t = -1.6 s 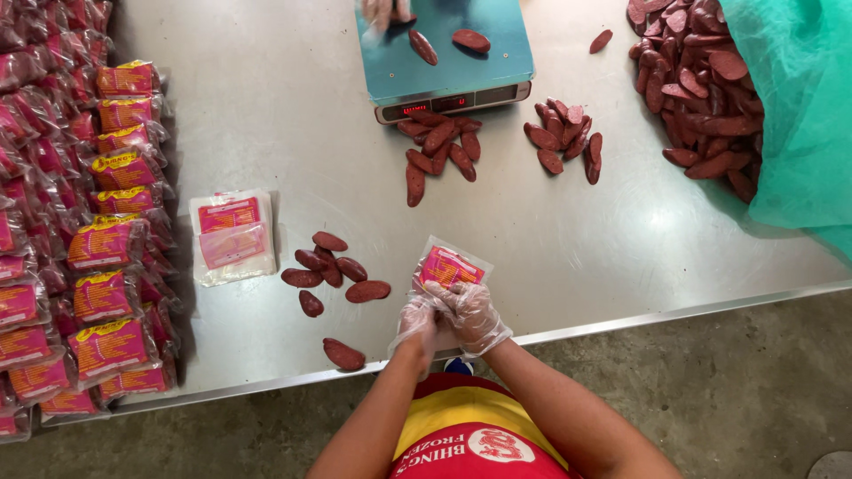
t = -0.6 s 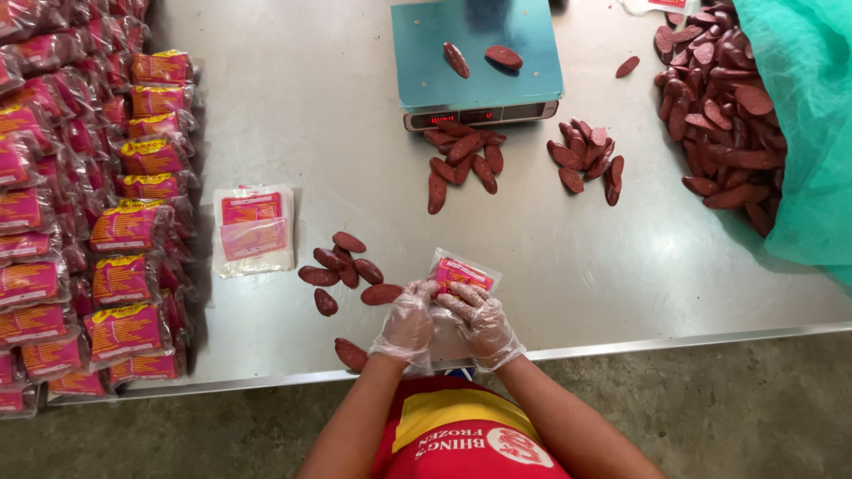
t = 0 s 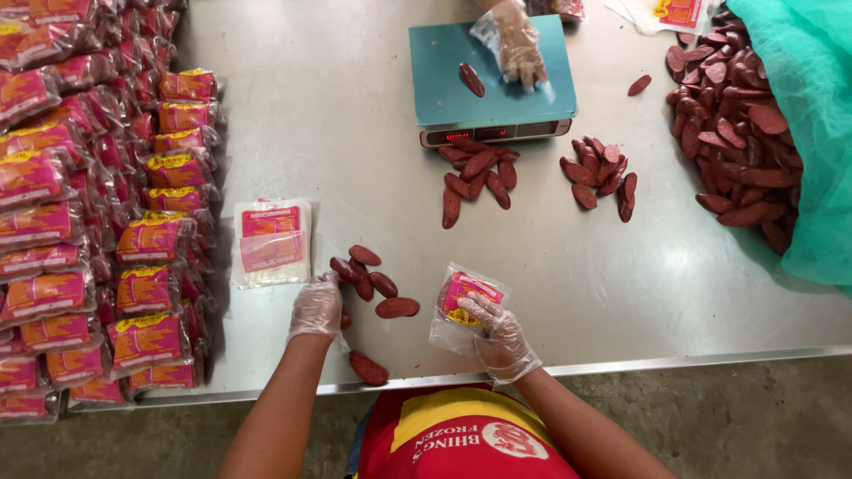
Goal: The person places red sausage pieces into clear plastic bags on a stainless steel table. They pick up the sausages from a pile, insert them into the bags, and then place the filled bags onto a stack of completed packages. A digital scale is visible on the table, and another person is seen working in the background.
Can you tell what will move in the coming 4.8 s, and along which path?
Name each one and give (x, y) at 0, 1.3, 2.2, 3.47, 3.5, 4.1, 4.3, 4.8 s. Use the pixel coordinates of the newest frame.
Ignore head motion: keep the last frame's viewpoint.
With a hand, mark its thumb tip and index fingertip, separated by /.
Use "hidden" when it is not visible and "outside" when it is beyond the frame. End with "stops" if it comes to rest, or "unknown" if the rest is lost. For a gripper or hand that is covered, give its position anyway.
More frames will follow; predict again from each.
red sausage piece: (361, 282) (361, 282) (361, 282) (367, 330) (368, 330) (407, 361) (447, 359) (453, 361)
left hand: (339, 285)/(340, 284) (479, 323)/(486, 325) (411, 338)/(419, 334) (363, 339)/(349, 342) (367, 338)/(347, 336) (397, 362)/(389, 360) (439, 371)/(432, 361) (466, 351)/(458, 347)
right hand: (481, 333)/(460, 306) (478, 345)/(472, 316) (496, 319)/(491, 315) (490, 319)/(480, 312) (491, 319)/(480, 312) (492, 318)/(489, 318) (497, 320)/(492, 323) (471, 291)/(459, 282)

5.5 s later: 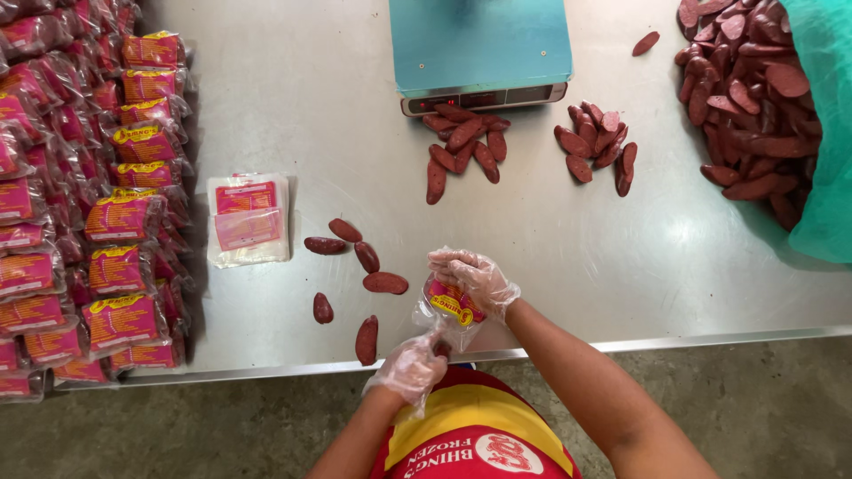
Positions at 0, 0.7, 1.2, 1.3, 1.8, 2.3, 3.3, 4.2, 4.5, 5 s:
clear plastic bag with pink label: (450, 302) (451, 306) (450, 304) (448, 302) (464, 282) (467, 279) (459, 293) (461, 290) (459, 292) (467, 293)
red sausage piece: (441, 346) (417, 344) (446, 335) hidden hidden hidden hidden hidden hidden hidden
red sausage piece: (366, 257) (366, 257) (366, 257) (366, 257) (366, 257) (366, 257) (371, 265) (438, 341) hidden hidden
left hand: (441, 360)/(442, 345) (415, 357)/(416, 340) (446, 344)/(452, 318) (452, 342)/(455, 318) (446, 326)/(452, 316) (442, 365)/(450, 313) (346, 270)/(374, 252) (434, 342)/(427, 344) (435, 318)/(438, 303) (349, 261)/(344, 244)
right hand: (452, 263)/(439, 258) (449, 265)/(436, 260) (448, 266)/(436, 261) (446, 271)/(434, 266) (433, 318)/(417, 304) (435, 316)/(417, 300) (440, 339)/(434, 299) (448, 330)/(448, 308) (449, 333)/(442, 314) (458, 323)/(450, 296)

